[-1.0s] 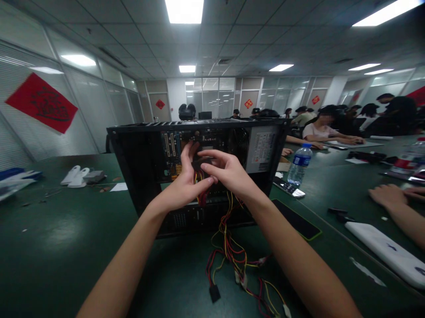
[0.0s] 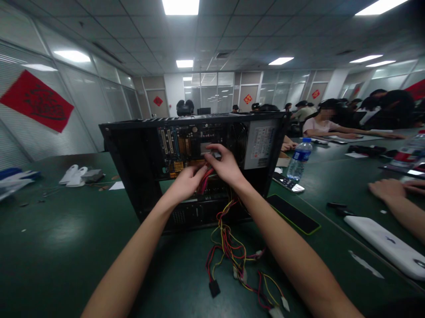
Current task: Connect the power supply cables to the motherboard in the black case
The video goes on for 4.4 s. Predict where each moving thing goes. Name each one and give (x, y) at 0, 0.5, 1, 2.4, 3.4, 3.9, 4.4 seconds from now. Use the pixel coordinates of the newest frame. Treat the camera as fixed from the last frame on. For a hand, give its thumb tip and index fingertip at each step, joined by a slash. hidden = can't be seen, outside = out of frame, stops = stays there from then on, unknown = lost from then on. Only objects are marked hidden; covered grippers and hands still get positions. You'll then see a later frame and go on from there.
black 24-pin power connector with wires: (209, 161) (205, 176) (207, 178) (205, 179) (209, 177) (201, 175) (209, 179)
left hand: (210, 168)/(212, 165) (201, 180)/(199, 189) (205, 179)/(200, 186) (203, 177)/(200, 180) (201, 175)/(199, 178) (201, 175)/(198, 178) (233, 250)/(225, 240)
right hand: (204, 157)/(203, 151) (206, 172)/(208, 171) (208, 175)/(212, 178) (209, 176)/(208, 174) (213, 178)/(212, 183) (205, 171)/(202, 174) unknown

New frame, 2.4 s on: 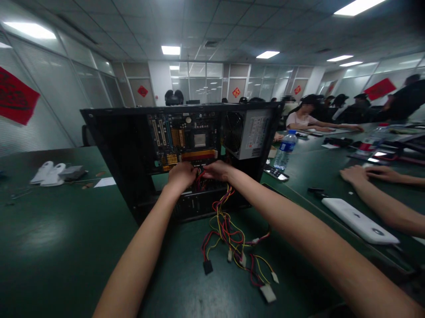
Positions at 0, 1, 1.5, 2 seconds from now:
left hand: (197, 170)/(194, 173) (195, 167)/(193, 171) (195, 167)/(192, 171) (229, 236)/(221, 228)
right hand: (203, 168)/(201, 166) (207, 170)/(206, 175) (201, 162)/(198, 166) unknown

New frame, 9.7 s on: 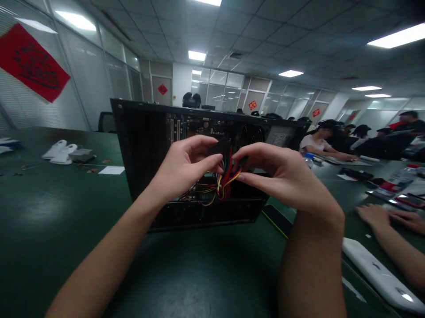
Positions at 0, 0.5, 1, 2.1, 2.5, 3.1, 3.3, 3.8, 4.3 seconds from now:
black 24-pin power connector with wires: (226, 150) (228, 160) (219, 157) (294, 120) (319, 114) (346, 111) (324, 113) (229, 149) (213, 158)
bundle of colored power cables with white plugs: (209, 190) (209, 190) (209, 190) (206, 172) (208, 179) (202, 166) (208, 210) (208, 257) (208, 257)
left hand: (225, 158)/(220, 144) (224, 181)/(233, 153) (213, 168)/(221, 149) (214, 149)/(216, 138) (218, 187)/(225, 154) (222, 156)/(225, 137) (232, 180)/(238, 167) (228, 178)/(224, 147) (211, 173)/(216, 149)
right hand: (236, 178)/(230, 162) (223, 165)/(238, 163) (216, 157)/(216, 165) (285, 126)/(283, 135) (306, 121)/(308, 129) (334, 118)/(333, 128) (310, 125)/(312, 130) (224, 159)/(224, 165) (212, 162)/(217, 172)

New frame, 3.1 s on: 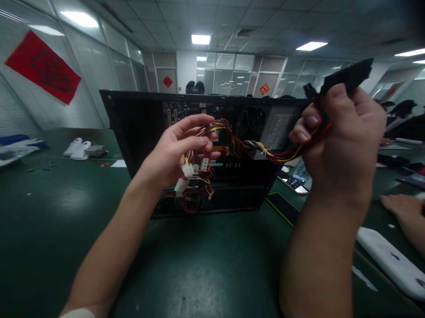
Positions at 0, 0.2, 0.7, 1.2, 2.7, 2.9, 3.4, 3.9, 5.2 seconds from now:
black 24-pin power connector with wires: (345, 78) (318, 83) (217, 135) (204, 146) (207, 169) stops
bundle of colored power cables with white plugs: (196, 155) (205, 198) (207, 242) stops
left hand: (211, 142)/(215, 123) (221, 167)/(229, 154) (217, 165)/(215, 134) (203, 161)/(207, 136) (205, 170)/(204, 174) (206, 170)/(203, 171) (203, 168)/(201, 171) stops
right hand: (330, 88)/(332, 101) (301, 100)/(306, 106) (208, 145)/(214, 152) (201, 149)/(209, 160) (207, 165)/(209, 166) (206, 165)/(209, 165) (205, 164)/(208, 165) (206, 164)/(208, 166) (211, 162)/(211, 165)

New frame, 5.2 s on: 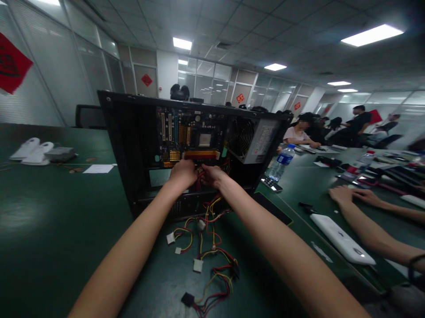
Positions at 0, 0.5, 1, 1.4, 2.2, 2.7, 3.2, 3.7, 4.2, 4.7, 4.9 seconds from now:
bundle of colored power cables with white plugs: (207, 247) (207, 247) (207, 247) (207, 247) (207, 247) (207, 247) (207, 247) (207, 247) (207, 247) (206, 228) (202, 222)
left hand: (197, 171)/(193, 172) (194, 173)/(194, 174) (195, 173)/(195, 173) (196, 170)/(193, 172) (197, 167)/(193, 169) (197, 167)/(192, 170) (198, 169)/(194, 170) (203, 177)/(197, 167) (215, 192)/(211, 192) (208, 240)/(198, 233) (210, 233)/(199, 225)

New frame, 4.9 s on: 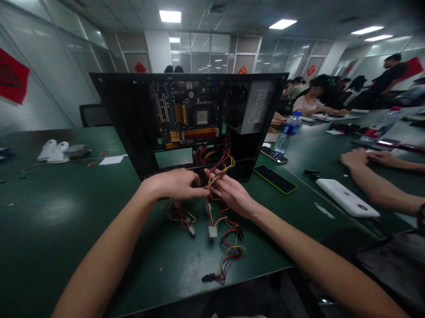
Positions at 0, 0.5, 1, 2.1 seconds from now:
bundle of colored power cables with white plugs: (209, 196) (184, 168) (182, 168) (216, 154)
left hand: (211, 198)/(202, 194) (186, 144)/(185, 149) (174, 123)/(171, 122) (207, 163)/(212, 155)
right hand: (217, 183)/(207, 170) (208, 250)/(202, 211) (173, 218)/(169, 210) (215, 149)/(212, 126)

